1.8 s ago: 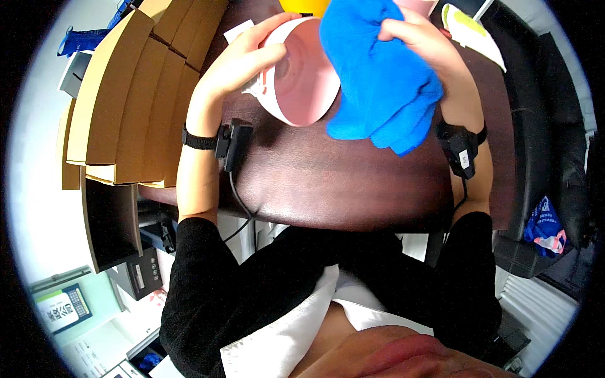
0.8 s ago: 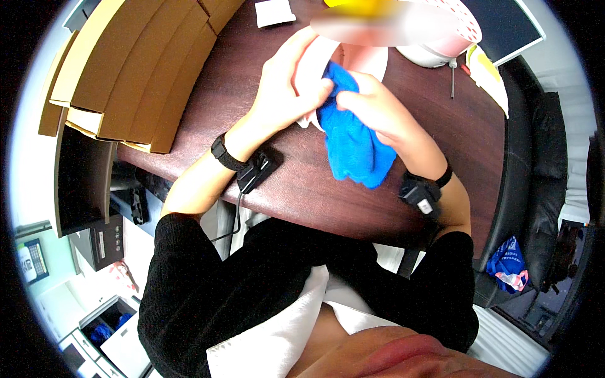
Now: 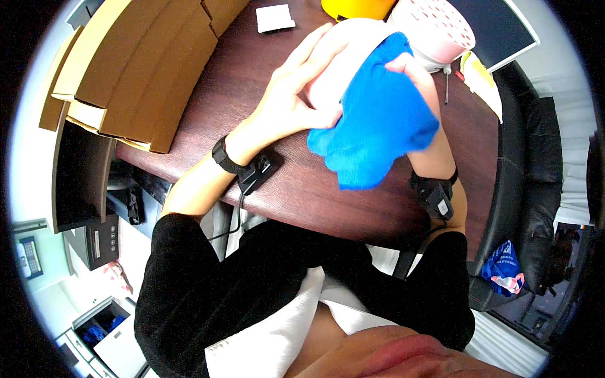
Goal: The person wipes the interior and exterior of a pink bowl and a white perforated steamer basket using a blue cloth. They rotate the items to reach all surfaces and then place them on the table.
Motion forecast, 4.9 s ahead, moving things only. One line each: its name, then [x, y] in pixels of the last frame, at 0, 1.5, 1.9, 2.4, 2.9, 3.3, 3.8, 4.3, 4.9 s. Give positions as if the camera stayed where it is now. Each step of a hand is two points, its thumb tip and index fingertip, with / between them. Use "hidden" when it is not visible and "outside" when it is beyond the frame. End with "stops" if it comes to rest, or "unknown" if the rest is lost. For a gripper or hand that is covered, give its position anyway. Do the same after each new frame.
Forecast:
pink bowl-shaped lid: [342, 59] [342, 71] [341, 56] [314, 57] [305, 75] [309, 76] [311, 73] [305, 71] [322, 70]
blue cloth: [376, 115] [384, 123] [378, 110] [422, 82] [363, 76] [363, 83] [359, 104] [363, 116] [499, 158]
left hand: [342, 113]/[348, 43] [333, 14]/[332, 25] [336, 95]/[312, 25] [298, 21]/[289, 6] [339, 39]/[321, 26] [336, 51]/[318, 27] [323, 45]/[309, 28] [310, 43]/[306, 26] [284, 33]/[304, 31]
right hand: [389, 65]/[375, 58] [365, 108]/[344, 87] [371, 89]/[354, 67] [454, 63]/[453, 26] [340, 88]/[329, 66] [333, 86]/[320, 71] [329, 112]/[318, 100] [376, 90]/[361, 84] [511, 147]/[513, 128]

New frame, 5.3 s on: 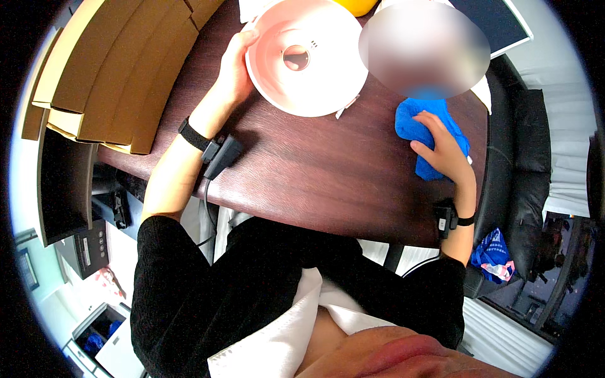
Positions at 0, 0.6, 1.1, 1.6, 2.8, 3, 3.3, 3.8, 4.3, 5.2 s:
pink bowl-shaped lid: [305, 58] [337, 59] [279, 23] [262, 16] [310, 14] stops
pale pink perforated steamer basket: [416, 14] [416, 14] [416, 14] [416, 14] [416, 14] [416, 14] [418, 20] [421, 20] [418, 22] [321, 73]
left hand: [253, 25]/[275, 14] [255, 35]/[274, 11] [214, 9]/[227, 0] [215, 18]/[215, 23] [378, 6]/[363, 21] [384, 8]/[376, 13] [375, 9]/[372, 6] outside outside [238, 53]/[253, 44]
right hand: [416, 145]/[418, 119] [413, 144]/[420, 123] [411, 144]/[418, 124] [412, 146]/[419, 124] [408, 144]/[416, 123] [407, 142]/[416, 123] [408, 142]/[417, 123] [415, 141]/[423, 117] [397, 147]/[419, 116] [426, 129]/[437, 116]

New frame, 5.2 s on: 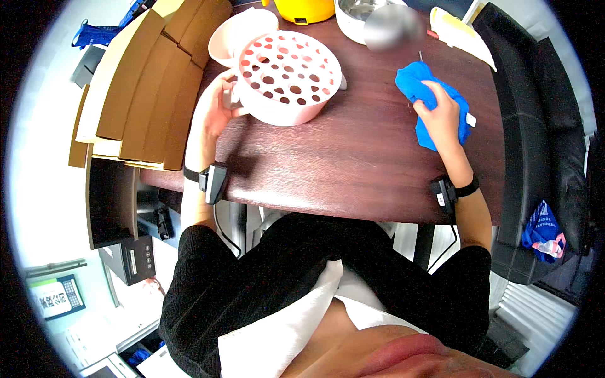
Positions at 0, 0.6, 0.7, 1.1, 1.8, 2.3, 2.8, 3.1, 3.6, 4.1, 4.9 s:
blue cloth: [431, 102] [432, 101] [433, 102] [432, 101] [333, 70] [322, 76] [326, 67] [326, 74] [360, 100] [392, 89] [387, 87]
pale pink perforated steamer basket: [288, 76] [318, 78] [321, 82] [317, 89] [309, 93] [306, 97] [312, 96] [315, 98] [313, 91] [316, 91] [318, 98]
left hand: [230, 79]/[241, 70] [273, 60]/[282, 67] [277, 64]/[284, 71] [283, 82]/[290, 86] [283, 71]/[307, 85] [281, 68]/[309, 84] [286, 77]/[312, 84] [288, 76]/[312, 84] [290, 75]/[312, 79] [289, 75]/[312, 79] [291, 76]/[313, 91]
right hand: [417, 99]/[423, 83] [418, 100]/[425, 83] [420, 100]/[426, 83] [424, 101]/[428, 83] [320, 84]/[308, 64] [312, 97]/[293, 77] [322, 89]/[296, 67] [329, 102]/[294, 84] [368, 137]/[336, 123] [401, 103]/[378, 74] [383, 110]/[369, 83]

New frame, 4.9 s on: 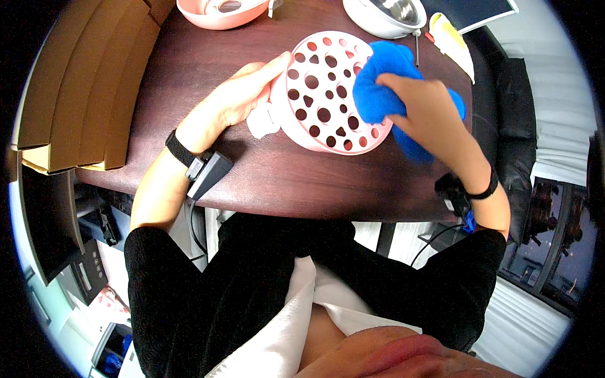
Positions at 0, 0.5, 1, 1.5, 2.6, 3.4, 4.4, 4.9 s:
blue cloth: [397, 93] [368, 158] [328, 130] [396, 56] [392, 79] [391, 80] [421, 129] [435, 80]
pale pink perforated steamer basket: [331, 93] [336, 94] [336, 84] [337, 84] [333, 88] [335, 89] [316, 81] [327, 59]
left hand: [288, 53]/[305, 73] [289, 53]/[306, 76] [286, 53]/[303, 73] [288, 52]/[309, 70] [283, 52]/[301, 70] [283, 53]/[300, 70] [279, 40]/[295, 44] [327, 12]/[328, 6]
right hand: [389, 116]/[383, 85] [361, 178]/[357, 140] [317, 113]/[320, 77] [387, 43]/[384, 13] [382, 87]/[381, 59] [379, 74]/[383, 40] [439, 120]/[441, 95] [449, 75]/[471, 40]

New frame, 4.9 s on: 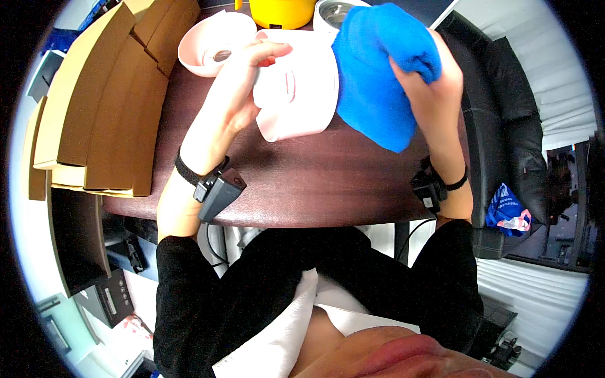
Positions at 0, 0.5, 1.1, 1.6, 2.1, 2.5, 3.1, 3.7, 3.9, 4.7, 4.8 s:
blue cloth: [383, 74] [376, 65] [370, 63] [359, 81] [355, 135] [345, 83] [353, 137] [336, 55] [336, 67] [307, 63] [309, 72]
pale pink perforated steamer basket: [297, 83] [317, 83] [329, 87] [318, 90] [305, 70] [301, 75] [308, 73] [311, 95] [311, 99] [309, 101] [308, 111]
left hand: [287, 47]/[288, 42] [312, 51]/[317, 50] [330, 65]/[338, 66] [323, 59]/[334, 63] [296, 31]/[305, 37] [301, 34]/[309, 41] [302, 34]/[313, 42] [311, 92]/[317, 84] [313, 92]/[323, 86] [323, 101]/[329, 78] [321, 104]/[326, 70]
right hand: [395, 66]/[400, 29] [370, 57]/[367, 34] [368, 66]/[369, 33] [356, 124]/[358, 92] [361, 172]/[357, 138] [347, 112]/[354, 77] [357, 166]/[349, 140] [341, 54]/[329, 26] [339, 75]/[324, 42] [311, 70]/[296, 46] [318, 93]/[301, 65]

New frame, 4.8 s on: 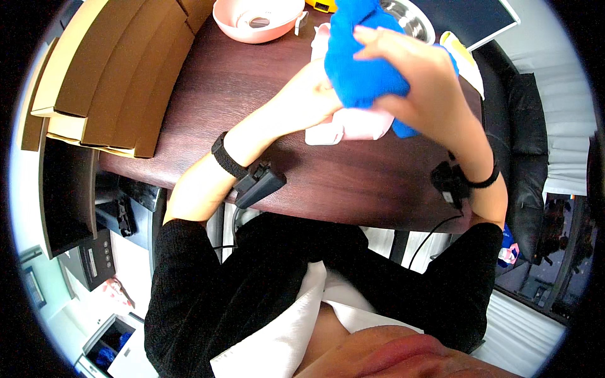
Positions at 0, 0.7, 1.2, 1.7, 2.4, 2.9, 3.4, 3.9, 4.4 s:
blue cloth: [369, 62] [372, 60] [370, 67] [379, 113] [396, 161] [393, 67] [406, 110] [445, 74] [400, 70]
pale pink perforated steamer basket: [352, 102] [344, 92] [325, 78] [343, 66] [352, 64] [348, 78] [348, 76] [362, 88] [362, 104]
left hand: [369, 98]/[379, 64] [351, 42]/[351, 28] [339, 26]/[342, 33] [346, 22]/[357, 21] [333, 18]/[346, 12] [342, 24]/[351, 16] [342, 25]/[359, 18] [356, 34]/[369, 27] [361, 45]/[352, 40]
right hand: [371, 86]/[364, 53] [385, 86]/[376, 53] [368, 108]/[365, 75] [363, 154]/[360, 141] [410, 178]/[417, 150] [405, 87]/[400, 46] [405, 156]/[403, 126] [444, 42]/[435, 4] [404, 92]/[402, 63]

